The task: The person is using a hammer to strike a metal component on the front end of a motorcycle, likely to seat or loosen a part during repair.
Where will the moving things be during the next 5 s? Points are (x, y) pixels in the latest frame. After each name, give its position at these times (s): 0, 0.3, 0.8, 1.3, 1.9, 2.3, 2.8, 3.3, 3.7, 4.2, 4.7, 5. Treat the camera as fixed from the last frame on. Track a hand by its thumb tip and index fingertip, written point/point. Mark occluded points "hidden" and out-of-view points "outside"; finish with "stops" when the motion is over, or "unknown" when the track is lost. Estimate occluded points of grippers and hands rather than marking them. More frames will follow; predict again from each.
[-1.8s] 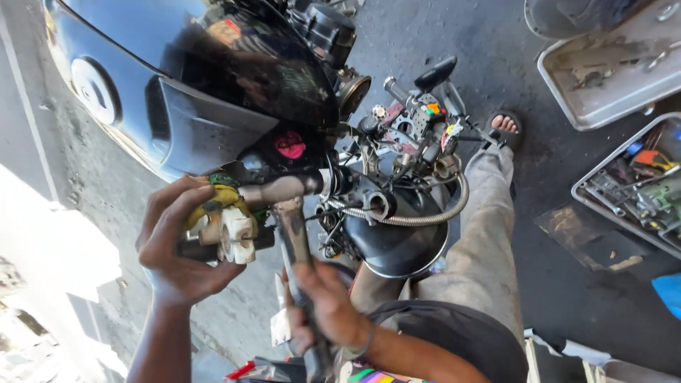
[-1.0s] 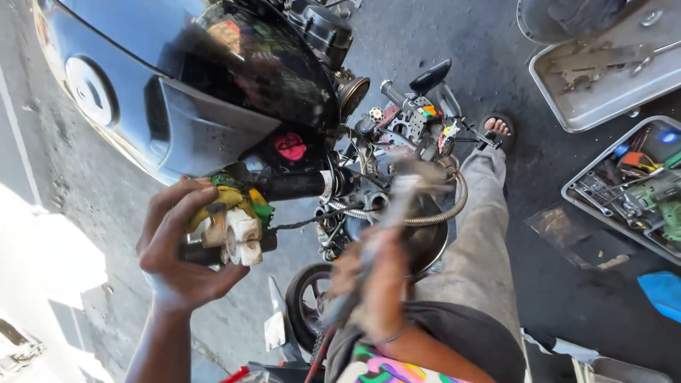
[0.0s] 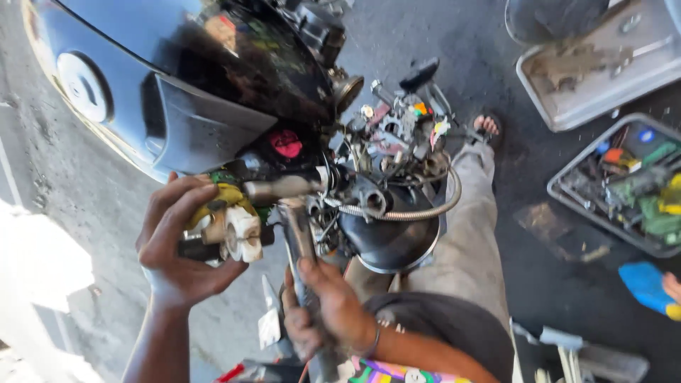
metal ball-peen hammer: (304, 261) (433, 211) (408, 220) (399, 224) (307, 252) (346, 246) (315, 260) (370, 160) (374, 218) (466, 249) (511, 194) (545, 179)
yellow and green rag: (223, 197) (227, 199) (227, 201) (224, 201) (222, 197) (224, 198) (232, 196) (182, 199) outside (220, 208) (252, 189) (223, 219)
left hand: (245, 238)/(211, 189) (245, 243)/(209, 194) (245, 242)/(207, 195) (242, 239)/(207, 195) (246, 237)/(210, 192) (248, 237)/(208, 191) (246, 239)/(216, 188) (179, 217)/(203, 188) outside (207, 207)/(207, 208) (238, 202)/(240, 196) (217, 233)/(221, 224)
right hand: (301, 259)/(287, 288) (444, 218)/(414, 215) (416, 219)/(390, 223) (407, 224)/(375, 234) (307, 251)/(297, 275) (352, 239)/(330, 285) (310, 259)/(301, 277) (338, 180)/(353, 170) (344, 238)/(364, 222) (437, 266)/(452, 252) (484, 233)/(501, 215) (513, 224)/(538, 207)

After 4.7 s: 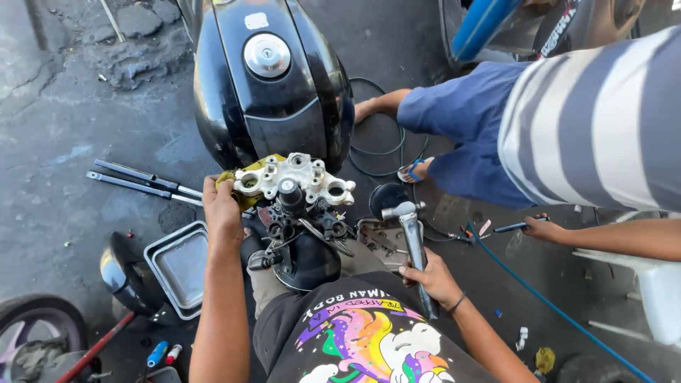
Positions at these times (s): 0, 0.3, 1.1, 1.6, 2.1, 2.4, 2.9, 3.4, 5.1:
metal ball-peen hammer: (416, 255) (426, 255) (418, 249) (402, 250) (333, 282) (286, 281) (246, 288) (239, 323) hidden
yellow and green rag: (247, 181) (240, 185) (229, 289) (242, 325) (270, 342) (294, 314) (277, 312) (246, 356) hidden
left hand: (228, 181)/(229, 178) (225, 190)/(229, 187) (233, 267)/(223, 286) (242, 307)/(240, 299) (290, 324)/(298, 314) (302, 299)/(302, 273) (250, 275)/(253, 274) (239, 312)/(236, 322) unknown
right hand: (399, 269)/(406, 264) (408, 269)/(417, 266) (426, 285)/(431, 269) (415, 285)/(425, 270) (349, 315)/(359, 292) (317, 310)/(319, 293) (307, 313)/(295, 275) (401, 242)/(393, 222) (320, 95)/(276, 98)

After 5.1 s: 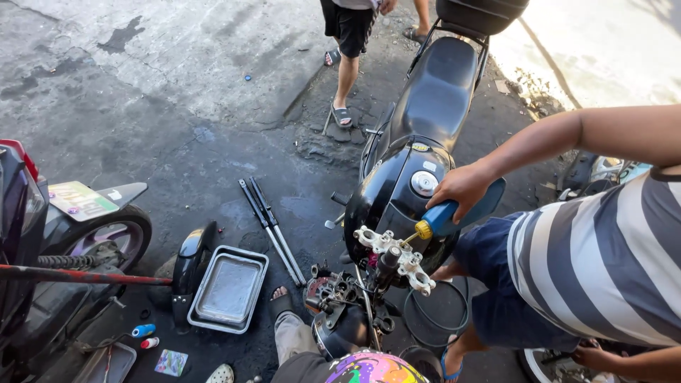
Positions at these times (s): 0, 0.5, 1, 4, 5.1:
metal ball-peen hammer: hidden hidden outside (250, 371) (242, 378)
right hand: (455, 223)/(424, 209) (456, 222)/(426, 207) (454, 223)/(424, 206) outside (416, 245)/(409, 230)

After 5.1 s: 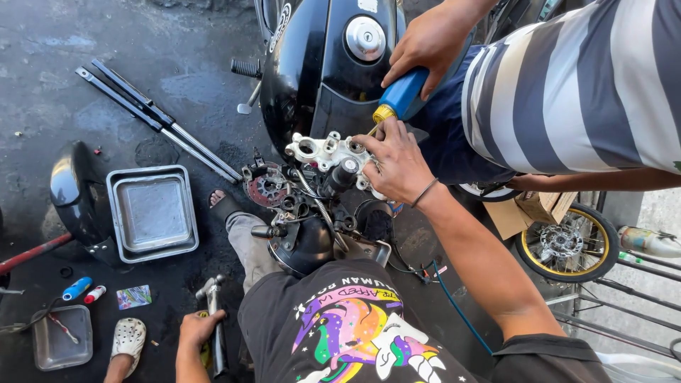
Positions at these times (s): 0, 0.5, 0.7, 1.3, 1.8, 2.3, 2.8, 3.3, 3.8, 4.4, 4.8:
metal ball-peen hammer: (215, 321) (213, 328) (212, 333) (213, 321) (213, 324) (215, 321) (214, 322) (214, 322) (207, 314) (250, 317) (260, 325)
yellow and green rag: (203, 340) (203, 349) (202, 354) (200, 340) (202, 347) (203, 344) (203, 345) (204, 343) (196, 337) (291, 305) (297, 303)
left hand: (224, 311)/(207, 316) (224, 314)/(203, 322) (224, 317)/(201, 326) (224, 309)/(202, 315) (224, 311)/(203, 318) (225, 309)/(203, 315) (225, 309)/(204, 316) (225, 309)/(203, 315) (215, 307)/(208, 307) (258, 329)/(257, 299) (271, 331)/(264, 308)
right hand: (369, 163)/(356, 142) (369, 163)/(355, 141) (368, 164)/(354, 141) (373, 163)/(363, 148) (376, 160)/(364, 141) (379, 158)/(361, 148) (380, 158)/(362, 148) (377, 158)/(364, 148) (414, 209)/(398, 200) (296, 308)/(291, 290) (304, 305)/(316, 295)

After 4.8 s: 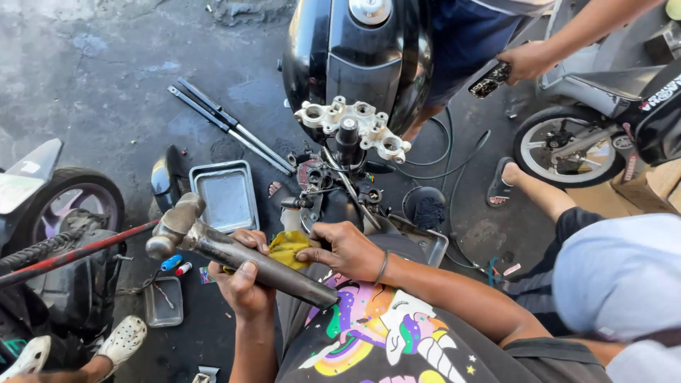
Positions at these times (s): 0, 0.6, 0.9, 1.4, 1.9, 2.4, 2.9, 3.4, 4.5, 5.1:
metal ball-peen hammer: (245, 261) (281, 218) (373, 199) (425, 271) (419, 272) (392, 184) (380, 185) (378, 194) (349, 195) (337, 188)
yellow and green rag: (287, 250) (284, 244) (290, 240) (296, 202) (387, 132) (377, 147) (390, 142) (391, 138) (378, 136) (385, 131)
left hand: (253, 266)/(252, 248) (312, 236)/(301, 221) (272, 195)/(274, 206) (293, 206)/(293, 196) (400, 141)/(400, 147) (390, 141)/(397, 149) (363, 170)/(412, 140) (381, 155)/(396, 132) (369, 165)/(383, 126) (374, 164)/(390, 127)
right hand: (299, 256)/(314, 250) (314, 274)/(302, 209) (372, 245)/(378, 217) (408, 272)/(415, 268) (396, 270)/(408, 267) (379, 171)/(385, 173) (362, 179)/(372, 178) (386, 190)/(372, 180) (354, 193)/(338, 180) (341, 189)/(331, 183)

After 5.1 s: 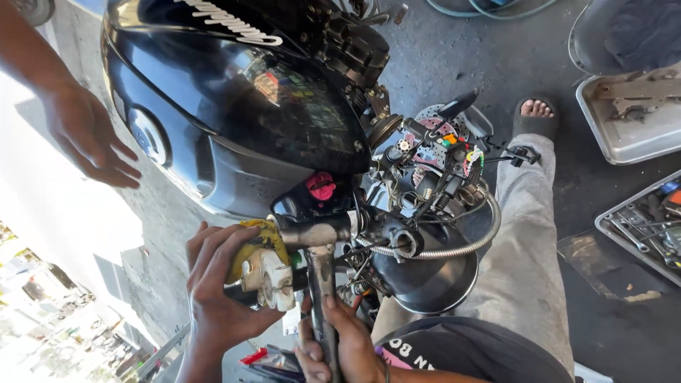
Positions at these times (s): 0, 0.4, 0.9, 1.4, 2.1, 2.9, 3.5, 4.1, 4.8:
metal ball-peen hammer: (323, 303) (387, 297) (386, 288) (394, 288) (366, 295) (336, 307) (399, 285) (441, 273) (372, 288)
yellow and green rag: (255, 245) (267, 247) (263, 242) (265, 242) (262, 243) (262, 243) (269, 243) (268, 238) (268, 230)
right hand: (330, 298)/(309, 310) (384, 286)/(360, 305) (389, 277)/(366, 283) (401, 280)/(368, 289) (370, 282)/(347, 296) (359, 291)/(339, 309) (409, 268)/(385, 276) (449, 254)/(421, 262) (381, 281)/(360, 299)

